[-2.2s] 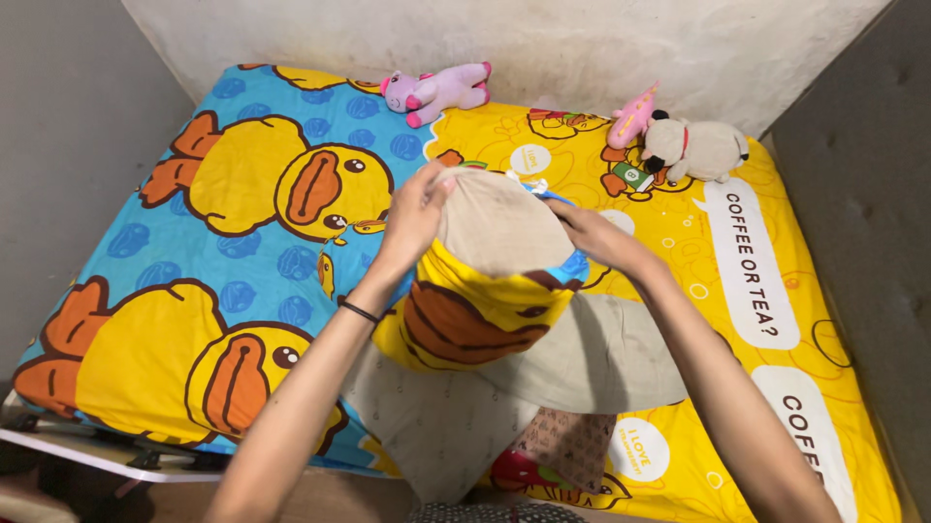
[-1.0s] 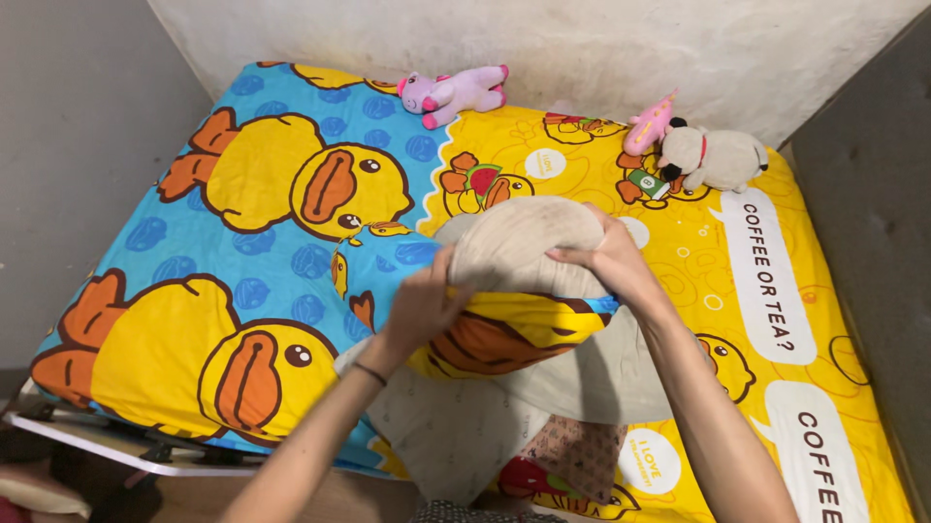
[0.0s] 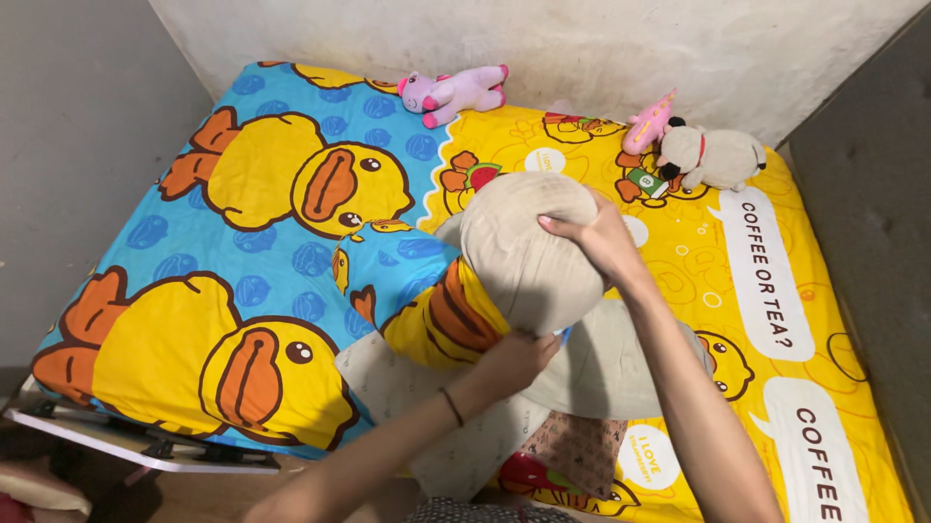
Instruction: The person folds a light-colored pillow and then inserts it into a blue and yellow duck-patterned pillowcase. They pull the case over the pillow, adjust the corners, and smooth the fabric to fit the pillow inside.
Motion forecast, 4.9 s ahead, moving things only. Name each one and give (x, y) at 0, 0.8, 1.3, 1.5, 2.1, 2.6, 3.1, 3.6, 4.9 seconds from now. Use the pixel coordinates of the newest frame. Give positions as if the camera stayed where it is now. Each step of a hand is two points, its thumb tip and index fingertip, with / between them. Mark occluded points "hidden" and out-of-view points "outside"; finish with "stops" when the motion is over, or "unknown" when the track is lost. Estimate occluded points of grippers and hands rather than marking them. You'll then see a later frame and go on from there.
long beige bolster pillow: (492, 276) (544, 252) (532, 272) (537, 274) (557, 254) (505, 301) (500, 309) (521, 333) (511, 338)
blue and yellow duck pillowcase: (429, 302) (456, 262) (474, 266) (472, 267) (449, 251) (429, 289) (425, 298) (433, 322) (404, 308)
left hand: (537, 357)/(558, 333) (406, 239)/(401, 248) (427, 204)/(427, 213) (427, 207)/(428, 216) (356, 162)/(358, 172) (415, 214)/(417, 224) (466, 239)/(460, 241) (417, 268)/(408, 267) (388, 298)/(395, 308)
right hand: (544, 221)/(553, 194) (664, 230)/(673, 193) (615, 270)/(642, 227) (581, 271)/(600, 253) (711, 240)/(712, 259) (569, 316)/(578, 278) (549, 295)/(561, 295) (612, 288)/(614, 280) (542, 298)/(553, 289)

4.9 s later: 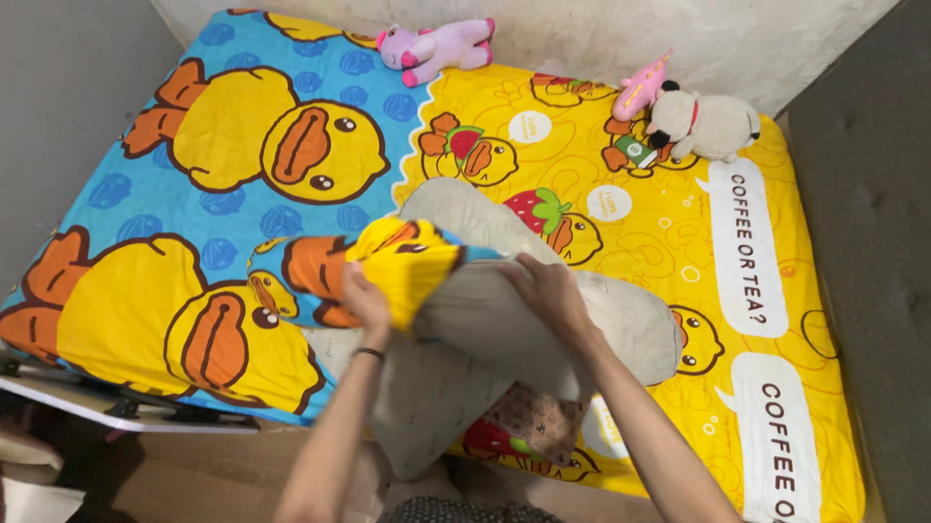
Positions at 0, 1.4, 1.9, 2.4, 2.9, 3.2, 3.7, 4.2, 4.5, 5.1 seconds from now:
long beige bolster pillow: (473, 308) (502, 278) (507, 278) (513, 306) (558, 296) (530, 283) (523, 308) (519, 316) (537, 301) (542, 295)
blue and yellow duck pillowcase: (371, 273) (409, 269) (409, 263) (432, 250) (485, 268) (453, 246) (411, 251) (390, 259) (429, 264) (419, 264)
left hand: (354, 263)/(363, 273) (394, 258)/(391, 275) (388, 295)/(387, 304) (354, 231)/(354, 236) (381, 253)/(390, 243) (312, 220)/(317, 226) (265, 207)/(270, 196) (233, 205)/(239, 214) (227, 244)/(234, 246) (269, 218)/(277, 216)
right hand: (506, 268)/(519, 258) (517, 260)/(534, 223) (468, 274)/(475, 244) (530, 295)/(530, 281) (582, 264)/(570, 240) (586, 301)/(575, 280) (529, 311)/(535, 267) (519, 321)/(513, 285) (604, 292)/(583, 264) (553, 284)/(554, 248)

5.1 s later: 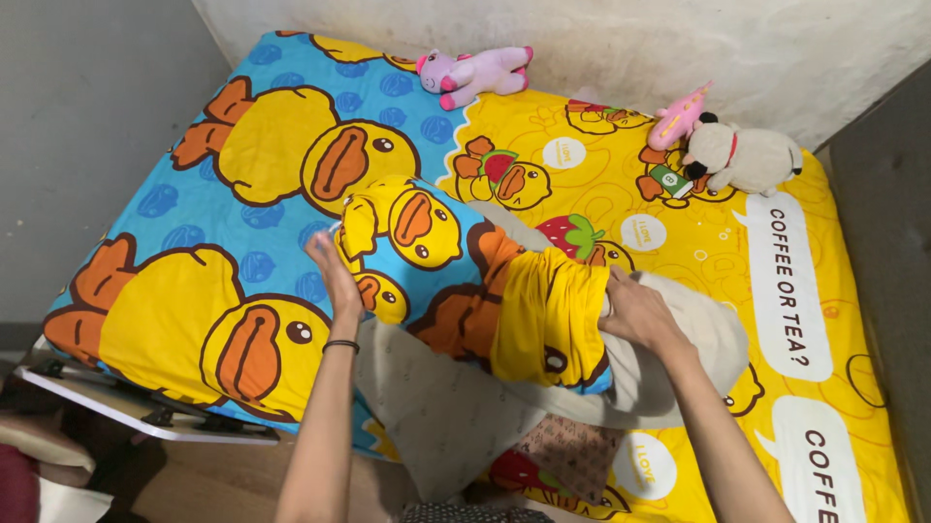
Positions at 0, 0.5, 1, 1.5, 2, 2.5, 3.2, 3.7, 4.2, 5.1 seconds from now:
long beige bolster pillow: (589, 327) (579, 342) (596, 348) (625, 349) (629, 372) (597, 390) (633, 365) (638, 365) (613, 378) (603, 341)
blue and yellow duck pillowcase: (465, 288) (457, 295) (438, 278) (470, 275) (502, 338) (438, 331) (486, 303) (504, 319) (440, 288) (488, 387)
left hand: (328, 236)/(334, 235) (300, 216)/(313, 222) (164, 174)/(190, 183) (281, 171)/(289, 171) (397, 268)/(385, 270) (293, 223)/(284, 214) (276, 196)/(265, 190) (329, 265)/(338, 264) (162, 177)/(182, 165) (397, 370)/(402, 367)
right hand: (601, 316)/(603, 280) (590, 342)/(593, 312) (629, 356)/(619, 317) (674, 355)/(675, 322) (638, 383)/(631, 357) (582, 397)/(576, 359) (705, 353)/(663, 297) (696, 351)/(671, 319) (702, 379)/(674, 348) (623, 376)/(596, 337)

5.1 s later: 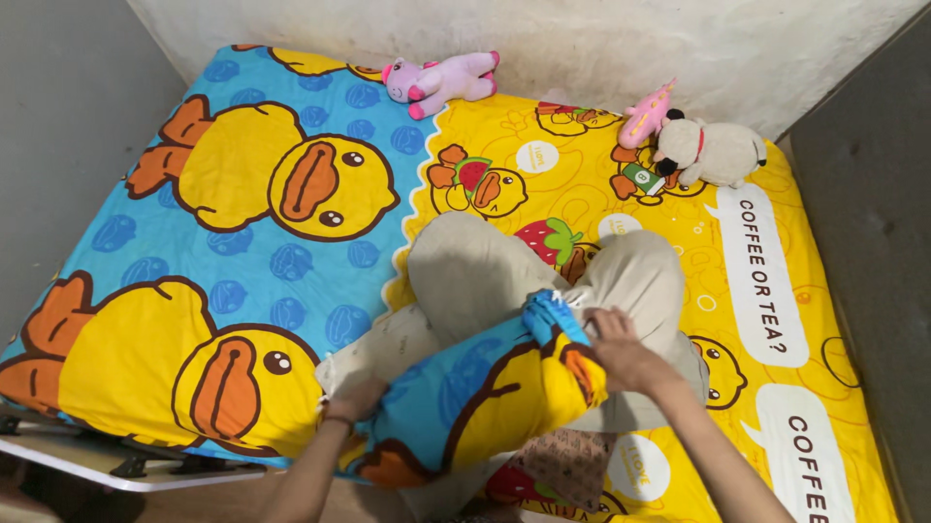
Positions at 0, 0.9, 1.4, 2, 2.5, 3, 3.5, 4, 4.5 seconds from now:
long beige bolster pillow: (582, 346) (597, 333) (577, 328) (587, 315) (578, 318) (571, 320) (578, 318) (586, 316) (594, 328)
blue and yellow duck pillowcase: (473, 400) (437, 312) (420, 313) (413, 300) (423, 315) (436, 317) (447, 324) (422, 312) (421, 302)
left hand: (378, 391)/(383, 388) (284, 205)/(289, 202) (329, 187)/(338, 187) (234, 191)/(259, 182) (310, 200)/(331, 199) (378, 301)/(388, 267) (329, 345)/(344, 314) (233, 326)/(253, 304) (232, 275)/(246, 237)
right hand: (604, 380)/(575, 342) (600, 350)/(602, 327) (556, 363)/(541, 305) (601, 324)/(603, 288) (565, 327)/(552, 282) (549, 314)/(547, 297) (567, 318)/(556, 291) (592, 314)/(581, 276) (595, 368)/(575, 330)

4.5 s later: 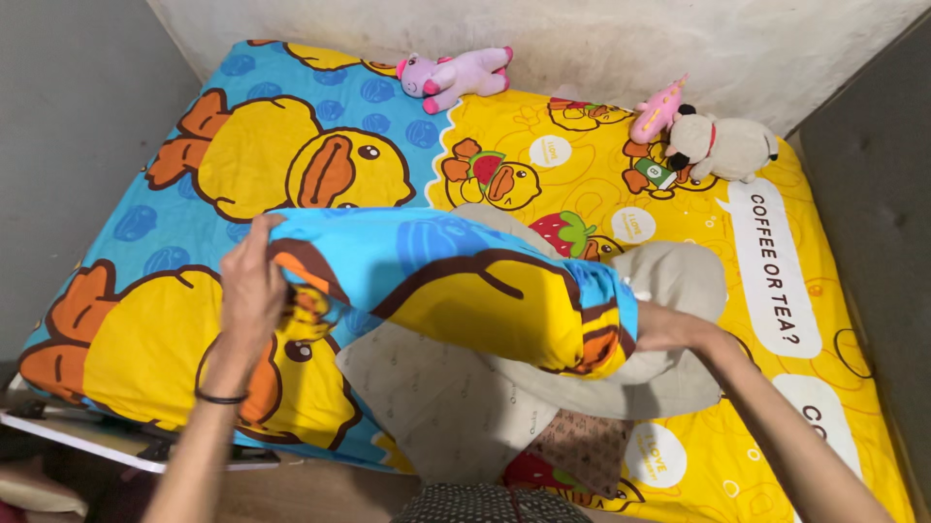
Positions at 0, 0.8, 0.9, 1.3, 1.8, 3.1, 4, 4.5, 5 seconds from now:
long beige bolster pillow: (611, 314) (602, 346) (598, 350) (603, 368) (599, 364) (582, 297) (581, 286) (594, 287) (592, 286)
blue and yellow duck pillowcase: (444, 283) (422, 350) (429, 359) (421, 382) (442, 384) (462, 312) (458, 298) (441, 279) (438, 276)
left hand: (266, 255)/(280, 218) (292, 316)/(309, 304) (295, 317)/(314, 313) (326, 305)/(328, 302) (392, 348)/(405, 333) (429, 360)/(413, 290) (387, 319)/(392, 312) (298, 287)/(308, 274) (277, 271)/(285, 260)
right hand: (613, 353)/(592, 316) (559, 328)/(556, 298) (555, 335)/(551, 301) (550, 358)/(547, 333) (567, 357)/(548, 327) (616, 267)/(608, 240) (578, 333)/(561, 275) (617, 308)/(613, 268) (656, 305)/(651, 273)

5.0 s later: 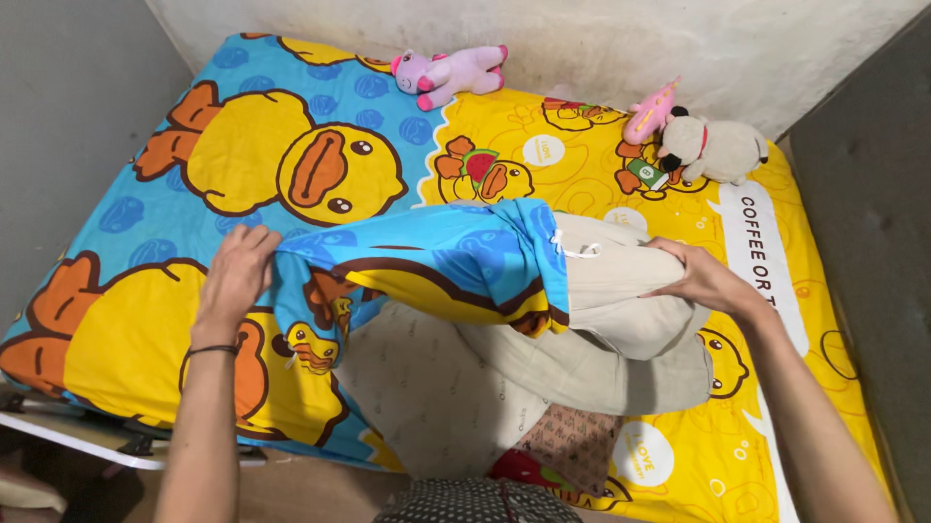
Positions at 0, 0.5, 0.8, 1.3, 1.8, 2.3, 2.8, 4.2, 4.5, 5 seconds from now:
long beige bolster pillow: (582, 276) (564, 281) (587, 286) (578, 282) (573, 284) (555, 289) (548, 315) (595, 340) stops
blue and yellow duck pillowcase: (429, 264) (439, 294) (459, 281) (419, 270) (376, 266) (280, 269) (292, 209) (789, 367) outside outside
left hand: (266, 256)/(275, 245) (424, 333)/(416, 292) (373, 291)/(384, 275) (303, 256)/(318, 236) (238, 227)/(252, 210) (105, 232)/(105, 223) (279, 145)/(305, 145) (768, 418)/(776, 394) outside outside
right hand: (644, 296)/(640, 264) (605, 305)/(595, 269) (646, 324)/(636, 281) (671, 316)/(657, 283) (665, 311)/(654, 275) (637, 317)/(629, 273) (493, 305)/(492, 260) (903, 437)/(909, 400) outside outside

